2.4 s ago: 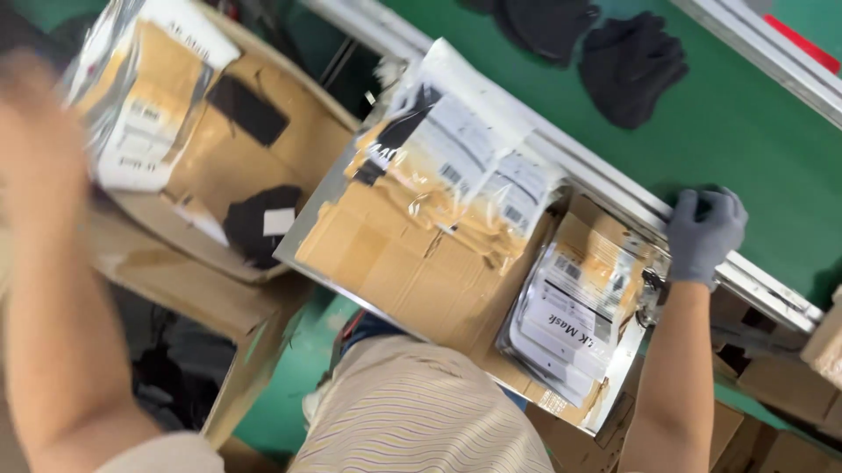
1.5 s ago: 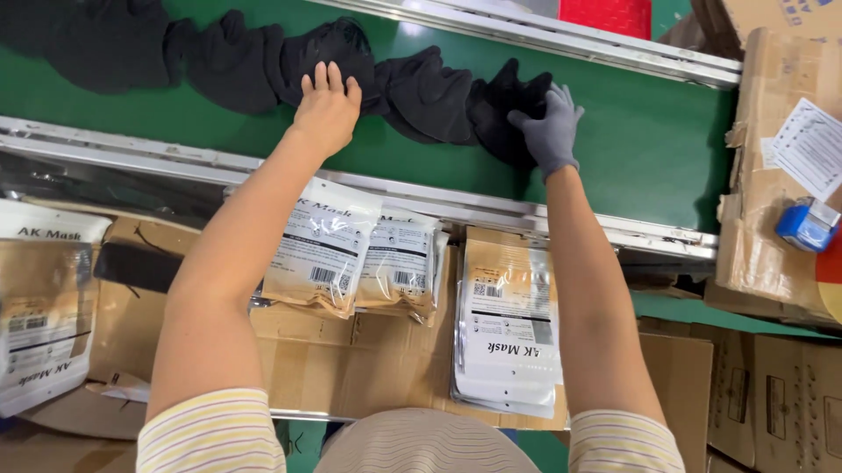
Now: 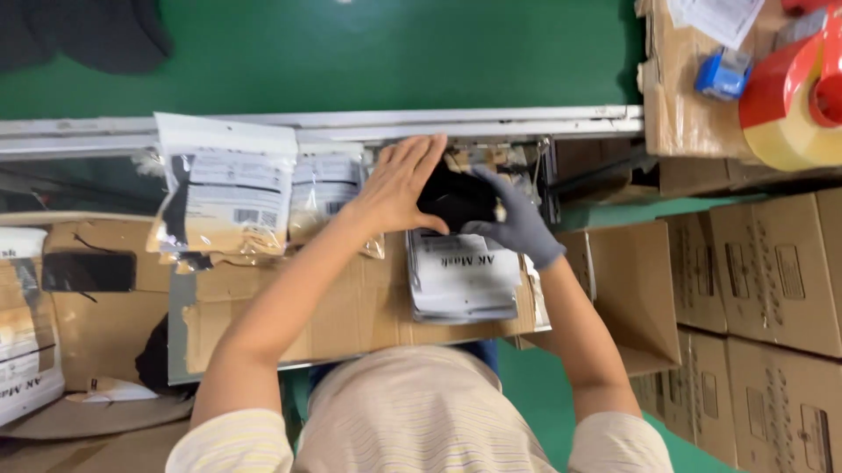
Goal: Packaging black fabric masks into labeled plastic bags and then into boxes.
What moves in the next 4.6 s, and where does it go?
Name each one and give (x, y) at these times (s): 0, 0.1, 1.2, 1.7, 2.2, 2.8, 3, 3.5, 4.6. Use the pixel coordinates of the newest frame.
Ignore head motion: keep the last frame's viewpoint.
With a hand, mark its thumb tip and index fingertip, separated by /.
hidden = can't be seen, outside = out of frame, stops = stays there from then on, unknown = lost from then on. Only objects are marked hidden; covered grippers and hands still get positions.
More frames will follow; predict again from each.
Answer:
bunch of black fabric masks: (458, 197) (456, 199) (454, 205) (483, 209) (495, 264) (487, 239) (445, 296) (371, 285) (268, 165)
AK Mask plastic bag: (463, 254) (463, 254) (463, 254) (447, 229) (440, 198) (460, 241) (427, 307) (409, 284) (292, 158)
left hand: (448, 229)/(439, 133) (446, 234)/(449, 144) (428, 220)/(459, 157) (467, 270)/(466, 265) (465, 223)/(470, 218) (481, 288)/(490, 258) (491, 302)/(494, 263) (435, 254)/(432, 250) outside
right hand: (469, 228)/(485, 161) (452, 239)/(490, 150) (441, 227)/(441, 193) (488, 233)/(483, 194) (502, 272)/(494, 253) (495, 266)/(485, 255) (462, 323)/(451, 290) (468, 272)/(474, 252) (323, 187)/(300, 142)

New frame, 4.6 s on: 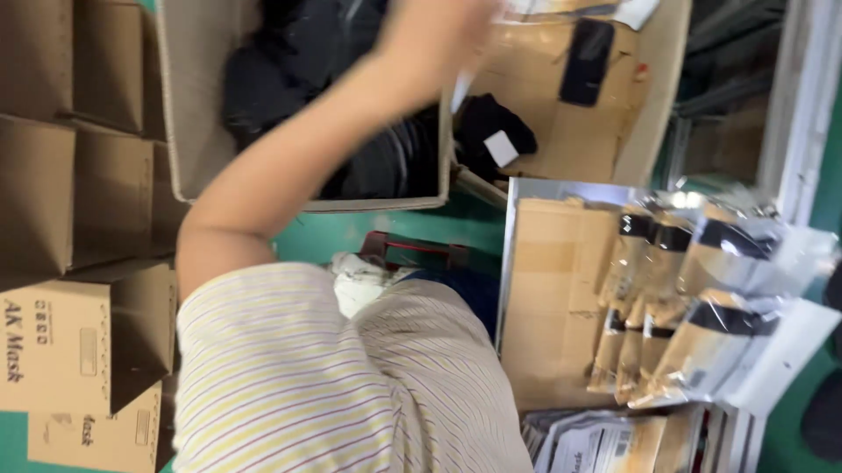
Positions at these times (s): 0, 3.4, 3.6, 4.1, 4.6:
bunch of black fabric masks: hidden outside outside outside (827, 461)
left hand: (554, 45)/(566, 18) outside outside (791, 412)/outside (801, 396)/(836, 406)
right hand: (738, 394)/(797, 388) outside outside outside outside

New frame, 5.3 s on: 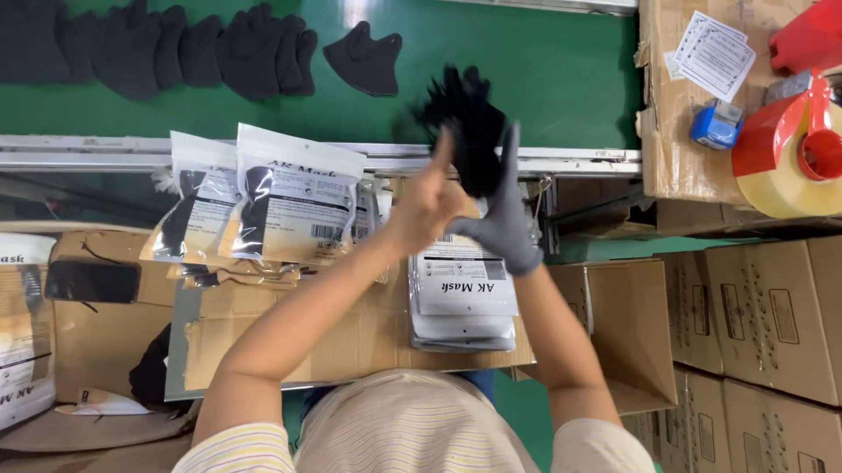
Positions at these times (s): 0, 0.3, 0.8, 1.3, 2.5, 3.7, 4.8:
bunch of black fabric masks: (467, 129) (544, 189) (484, 191) (461, 231) (505, 219) (458, 344) (288, 249)
AK Mask plastic bag: (462, 263) (462, 263) (462, 263) (462, 263) (456, 245) (414, 353) (303, 243)
single black fabric mask: (364, 60) (345, 52) (453, 143) hidden hidden hidden hidden
left hand: (467, 186)/(448, 123) (395, 57)/(399, 46) (466, 162)/(458, 135) (449, 272)/(456, 190) (462, 285)/(479, 270) (462, 320)/(467, 288) (266, 196)/(275, 182)
right hand: (461, 183)/(513, 121) (551, 219)/(561, 181) (522, 225)/(494, 203) (457, 267)/(483, 194) (505, 243)/(500, 204) (444, 365)/(443, 321) (369, 267)/(372, 256)

